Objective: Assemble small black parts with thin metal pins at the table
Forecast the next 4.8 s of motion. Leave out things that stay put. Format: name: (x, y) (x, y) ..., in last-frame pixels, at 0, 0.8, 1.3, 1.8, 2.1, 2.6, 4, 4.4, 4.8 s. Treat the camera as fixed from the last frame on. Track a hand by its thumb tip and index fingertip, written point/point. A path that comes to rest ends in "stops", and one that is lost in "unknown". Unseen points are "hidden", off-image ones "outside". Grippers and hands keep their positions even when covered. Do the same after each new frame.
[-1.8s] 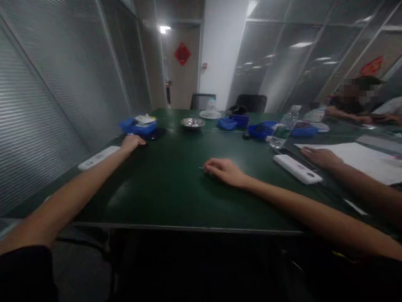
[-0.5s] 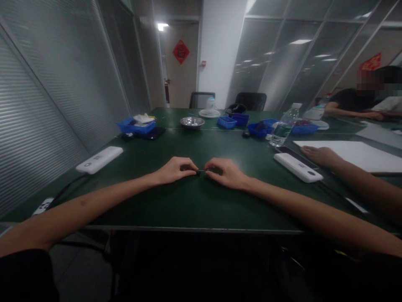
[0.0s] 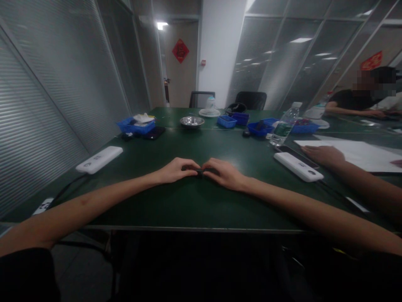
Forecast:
thin metal pin tool: (203, 170) (208, 160) (207, 162) (207, 162) (205, 164) (202, 169) (206, 162) stops
small black part: (199, 172) (198, 172) (166, 147) (148, 142) (151, 145) (195, 170) (197, 170) (199, 174) (173, 151)
left hand: (197, 174)/(201, 170) (195, 173)/(200, 170) (166, 148)/(168, 146) (149, 142)/(149, 142) (154, 144)/(155, 142) (193, 172)/(197, 164) (195, 171)/(197, 166) (196, 175)/(202, 172) (172, 153)/(173, 151)
right hand: (207, 175)/(203, 171) (212, 163)/(210, 162) (211, 164)/(210, 163) (211, 165)/(209, 164) (210, 166)/(208, 164) (208, 174)/(205, 169) (210, 165)/(209, 163) stops

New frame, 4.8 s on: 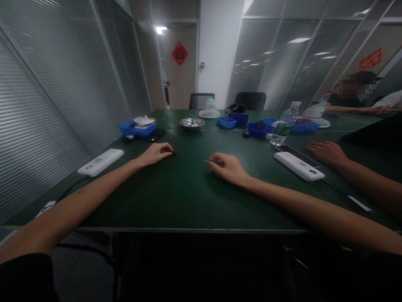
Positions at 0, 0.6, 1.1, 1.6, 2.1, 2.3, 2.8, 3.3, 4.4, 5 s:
thin metal pin tool: (208, 161) (206, 162) (206, 163) (205, 166) (202, 173) (202, 174) (201, 174) (206, 164) (208, 164) (203, 168)
small black part: (173, 153) (144, 147) (144, 146) (172, 155) (194, 175) (194, 175) (196, 175) (194, 172) (153, 147) (183, 161)
left hand: (172, 155)/(173, 153) (146, 149)/(145, 144) (146, 147)/(145, 142) (171, 158)/(172, 155) (193, 179)/(195, 174) (193, 177)/(195, 173) (194, 177)/(198, 175) (194, 175)/(196, 169) (154, 148)/(154, 147) (181, 163)/(183, 158)
right hand: (211, 164)/(210, 163) (211, 165)/(209, 164) (210, 166)/(209, 165) (210, 169)/(208, 167) (209, 177)/(206, 173) (209, 177)/(206, 174) (207, 179)/(203, 174) (210, 168)/(209, 165) (211, 167)/(211, 165) (208, 173)/(206, 168)

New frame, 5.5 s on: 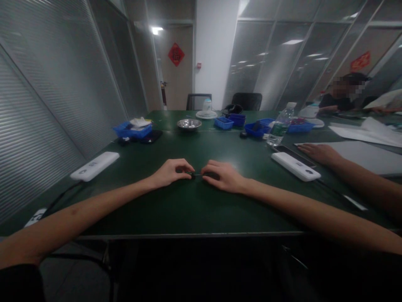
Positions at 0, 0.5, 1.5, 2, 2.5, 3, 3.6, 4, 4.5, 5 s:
thin metal pin tool: (199, 174) (201, 168) (206, 166) (205, 166) (201, 168) (199, 172) (198, 173) (199, 173) (199, 174) (204, 164)
small black part: (192, 176) (194, 177) (161, 151) (149, 148) (172, 156) (191, 172) (192, 174) (192, 174) (196, 177) (196, 175)
left hand: (191, 177)/(194, 172) (193, 181)/(198, 168) (161, 153)/(163, 150) (150, 148)/(152, 148) (171, 158)/(173, 155) (190, 173)/(191, 169) (191, 175)/(192, 174) (191, 176)/(192, 175) (194, 180)/(198, 176) (193, 177)/(199, 171)
right hand: (206, 179)/(202, 175) (207, 173)/(204, 170) (209, 168)/(208, 167) (209, 169)/(208, 167) (207, 172)/(206, 169) (206, 176)/(203, 173) (206, 178)/(202, 174) (205, 177)/(202, 175) (204, 180)/(200, 176) (208, 168)/(207, 166)

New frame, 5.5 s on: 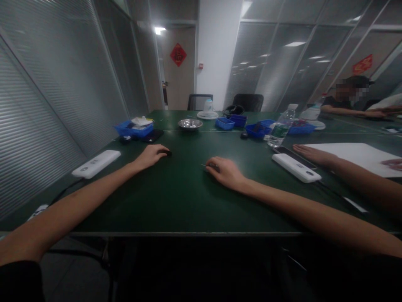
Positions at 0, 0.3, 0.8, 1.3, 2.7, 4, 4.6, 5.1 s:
thin metal pin tool: (205, 166) (204, 166) (204, 167) (204, 167) (203, 168) (199, 175) (203, 165) (206, 163)
small black part: (169, 154) (152, 148) (151, 149) (150, 148) (154, 150) (195, 175) stops
left hand: (167, 155)/(171, 152) (151, 150)/(154, 146) (149, 150)/(155, 147) (150, 148)/(154, 146) (156, 151)/(155, 149) (192, 177)/(195, 174) (192, 177)/(195, 169) (192, 174)/(198, 171)
right hand: (209, 169)/(208, 167) (209, 170)/(208, 167) (209, 170)/(207, 168) (208, 171)/(207, 168) (207, 171)/(206, 169) (205, 180)/(201, 176) (208, 169)/(207, 167) (210, 167)/(209, 166)

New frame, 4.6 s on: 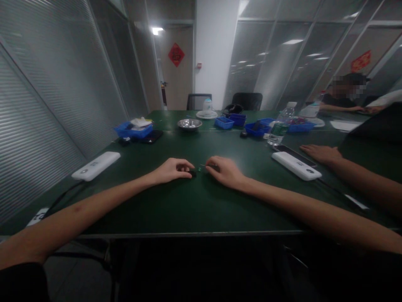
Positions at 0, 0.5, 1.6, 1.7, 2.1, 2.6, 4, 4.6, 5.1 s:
small black part: (193, 174) (195, 173) (153, 148) (154, 148) (154, 147) (188, 167) (186, 160) stops
left hand: (192, 177)/(195, 169) (192, 174)/(198, 171) (155, 149)/(153, 148) (154, 148)/(154, 148) (154, 149)/(153, 147) (184, 168)/(187, 164) (176, 156)/(181, 152) (156, 142)/(142, 137) unknown

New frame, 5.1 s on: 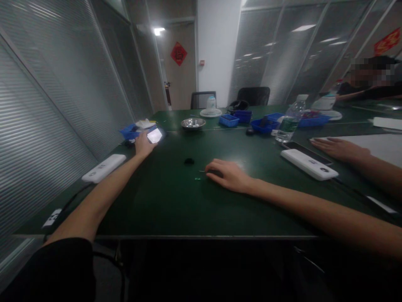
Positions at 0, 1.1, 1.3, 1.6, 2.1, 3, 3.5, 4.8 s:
thin metal pin tool: (203, 171) (210, 160) (210, 160) (209, 161) (209, 161) (208, 164) (205, 171) (210, 163)
small black part: (189, 161) (189, 161) (189, 161) (189, 161) (189, 161) (195, 168) (200, 173) (200, 172)
right hand: (210, 176)/(207, 173) (214, 164)/(213, 162) (214, 164)/(213, 162) (214, 165)/(212, 163) (213, 165)/(212, 164) (213, 168)/(211, 166) (211, 175)/(209, 172) (214, 167)/(213, 165)

